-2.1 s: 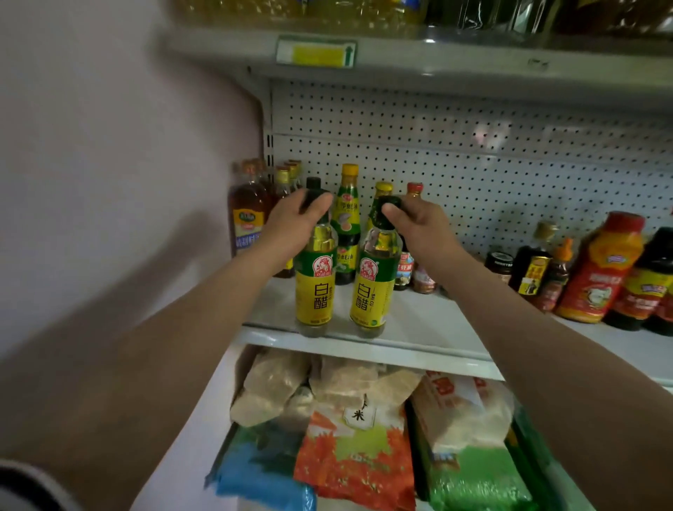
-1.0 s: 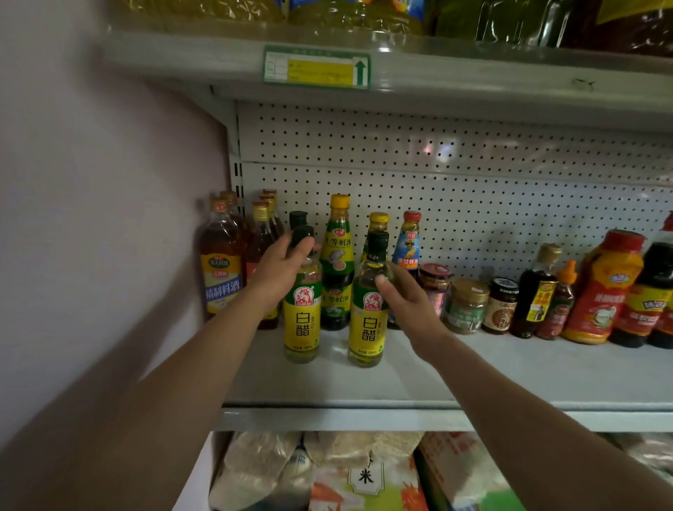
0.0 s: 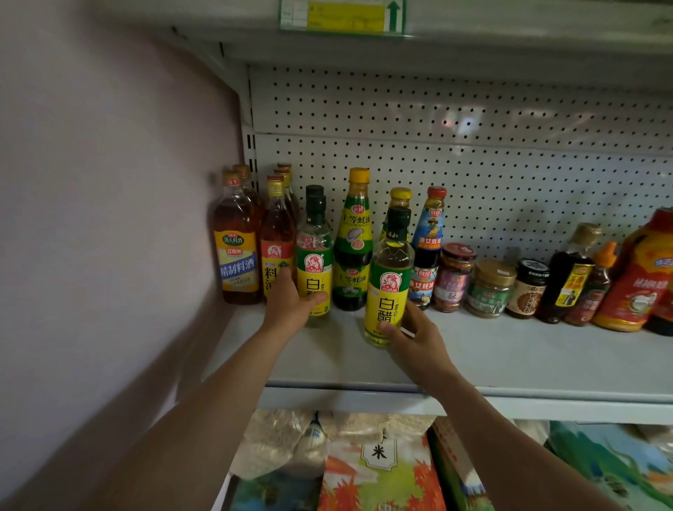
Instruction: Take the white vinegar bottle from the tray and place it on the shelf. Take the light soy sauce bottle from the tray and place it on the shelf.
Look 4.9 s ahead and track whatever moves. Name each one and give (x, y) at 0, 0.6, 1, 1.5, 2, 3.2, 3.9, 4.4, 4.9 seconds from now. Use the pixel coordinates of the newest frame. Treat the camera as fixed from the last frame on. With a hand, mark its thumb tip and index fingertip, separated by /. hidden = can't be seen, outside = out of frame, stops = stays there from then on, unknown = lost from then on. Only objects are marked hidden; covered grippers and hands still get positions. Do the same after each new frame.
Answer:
white vinegar bottle with yellow-green label: (389, 281) (332, 288) (312, 289) (312, 281) (313, 271) (311, 253) (315, 256) (327, 282) (327, 282)
left hand: (327, 294)/(303, 273) (340, 272)/(326, 207) (323, 283)/(313, 202) (324, 275)/(313, 201) (326, 265)/(313, 195) (322, 243)/(307, 187) (323, 271)/(300, 214) (316, 461)/(277, 396) outside
right hand: (379, 323)/(386, 304) (323, 332)/(343, 310) (305, 336)/(325, 307) (306, 327)/(324, 298) (309, 313)/(324, 293) (312, 292)/(320, 297) (344, 322)/(364, 296) (361, 432)/(355, 371) outside

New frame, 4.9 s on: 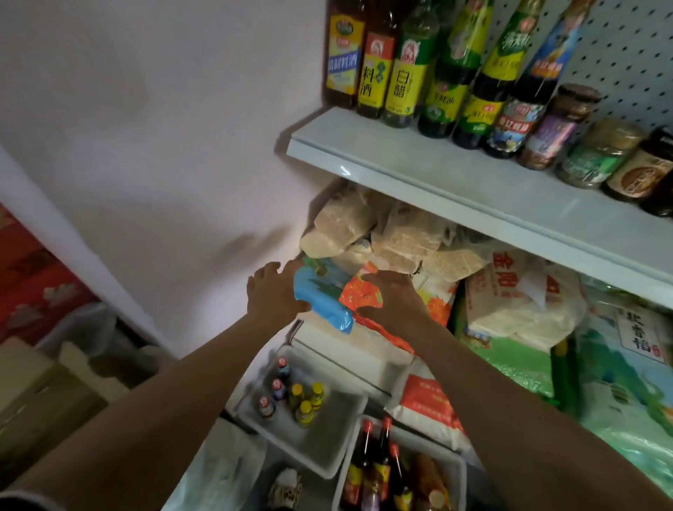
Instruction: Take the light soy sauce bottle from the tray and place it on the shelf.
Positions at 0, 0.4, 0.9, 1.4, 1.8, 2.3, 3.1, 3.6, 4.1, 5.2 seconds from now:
tall yellow-capped oyster sauce bottle: (305, 412) (305, 412) (305, 412) (305, 408) (304, 406) (309, 371) (406, 117) (431, 64) (440, 55) (459, 67)
tall yellow-capped oyster sauce bottle: (317, 396) (317, 396) (317, 396) (314, 388) (321, 390) (343, 365) (552, 112) (541, 73) (524, 79) (528, 90)
left hand: (312, 304)/(298, 261) (304, 370)/(293, 345) (311, 407)/(303, 397) (312, 413)/(309, 402) (311, 400)/(306, 391) (319, 348)/(317, 342) outside outside outside (454, 122)/(446, 90)
right hand: (357, 311)/(364, 274) (339, 374)/(343, 361) (321, 389)/(327, 379) (310, 393)/(314, 378) (318, 385)/(321, 378) (352, 350)/(352, 349) outside outside outside (497, 143)/(506, 131)

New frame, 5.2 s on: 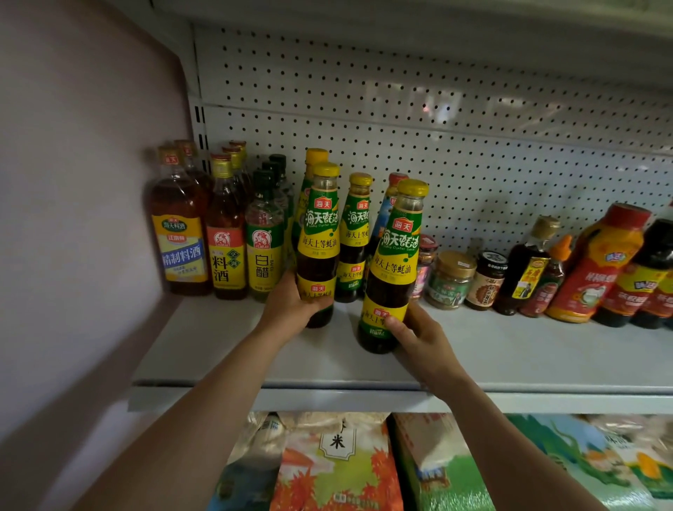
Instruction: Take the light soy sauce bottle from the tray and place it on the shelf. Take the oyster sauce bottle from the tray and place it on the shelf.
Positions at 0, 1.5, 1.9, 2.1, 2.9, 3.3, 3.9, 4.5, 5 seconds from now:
tall yellow-capped oyster sauce bottle: (393, 269) (303, 278) (300, 263) (299, 254) (298, 234) (300, 239) (326, 302) stops
left hand: (334, 299)/(311, 264) (324, 259)/(321, 168) (319, 250)/(316, 164) (317, 244)/(314, 162) (314, 228)/(310, 155) (312, 228)/(309, 150) (279, 374)/(253, 328) outside outside
right hand: (387, 319)/(385, 298) (301, 323)/(320, 299) (304, 307)/(322, 288) (304, 299)/(321, 281) (304, 284)/(316, 269) (311, 293)/(324, 277) (332, 387)/(341, 336) outside outside

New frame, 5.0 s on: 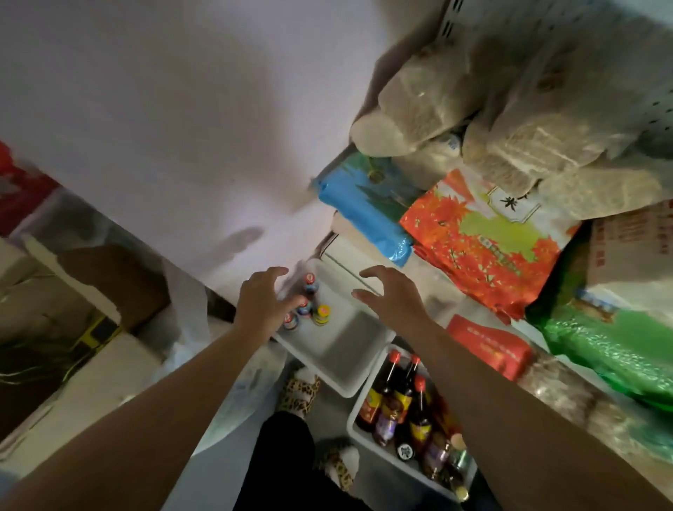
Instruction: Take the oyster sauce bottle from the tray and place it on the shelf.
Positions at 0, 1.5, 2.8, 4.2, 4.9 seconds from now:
red-capped oyster sauce bottle with blue label: (290, 320) (299, 316) hidden outside outside
left hand: (307, 296)/(287, 275) (303, 312)/(299, 306) unknown
right hand: (353, 293)/(360, 277) (328, 316)/(332, 308) unknown

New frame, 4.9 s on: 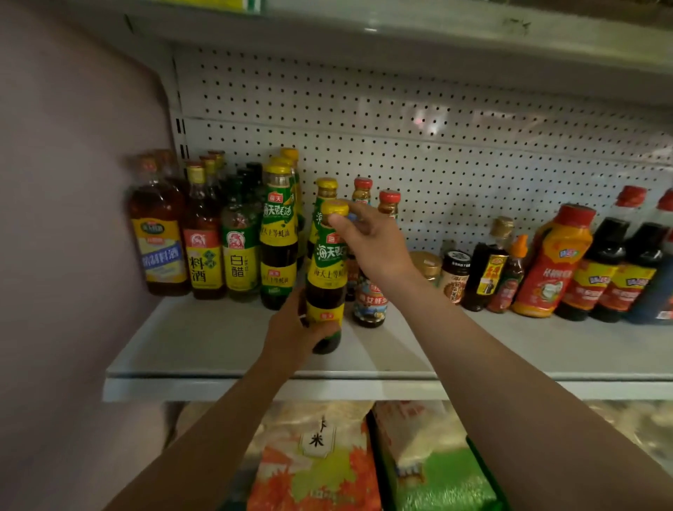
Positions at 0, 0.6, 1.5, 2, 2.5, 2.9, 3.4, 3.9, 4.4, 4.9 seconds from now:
small yellow-capped oyster sauce bottle: (327, 277) (290, 260) (284, 259) (302, 261) (316, 257) (316, 250) stops
red-capped oyster sauce bottle with blue label: (374, 274) (374, 274) (374, 274) (374, 274) (377, 262) (375, 258) (367, 256) (356, 250) stops
small yellow-capped oyster sauce bottle: (321, 216) (321, 235) (311, 233) (326, 194) (326, 194) (326, 194) (326, 194) (326, 194) (326, 194) hidden
left hand: (335, 325)/(315, 287) (308, 298)/(285, 276) (299, 300)/(276, 276) (314, 299)/(296, 288) (321, 304)/(302, 290) (321, 297)/(301, 298) (324, 292)/(299, 293) (324, 290)/(298, 292) (322, 288)/(297, 289) (311, 335)/(289, 333)
right hand: (332, 214)/(335, 204) (315, 166)/(337, 162) (308, 179)/(329, 179) (353, 160)/(368, 150) (369, 309)/(385, 292) (367, 309)/(381, 291) (362, 305)/(375, 289) (348, 298)/(362, 284) (349, 298)/(360, 286) (348, 338)/(367, 314)

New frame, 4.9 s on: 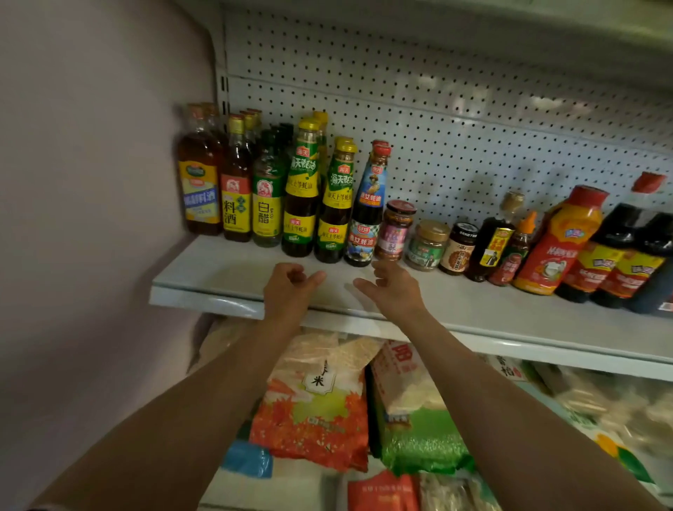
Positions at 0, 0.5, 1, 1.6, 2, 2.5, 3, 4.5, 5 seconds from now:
red-capped oyster sauce bottle with blue label: hidden outside outside outside outside outside outside (321, 228) (315, 219)
red-capped oyster sauce bottle with blue label: hidden outside outside outside outside outside outside (426, 229) (412, 231)
left hand: (322, 273)/(303, 271) (257, 409)/(240, 406) outside outside outside outside outside (336, 155)/(332, 151) (331, 166)/(332, 161)
right hand: (353, 279)/(373, 265) (296, 398)/(296, 366) outside/(261, 506) outside outside outside outside (449, 161)/(440, 160) (436, 173)/(426, 171)

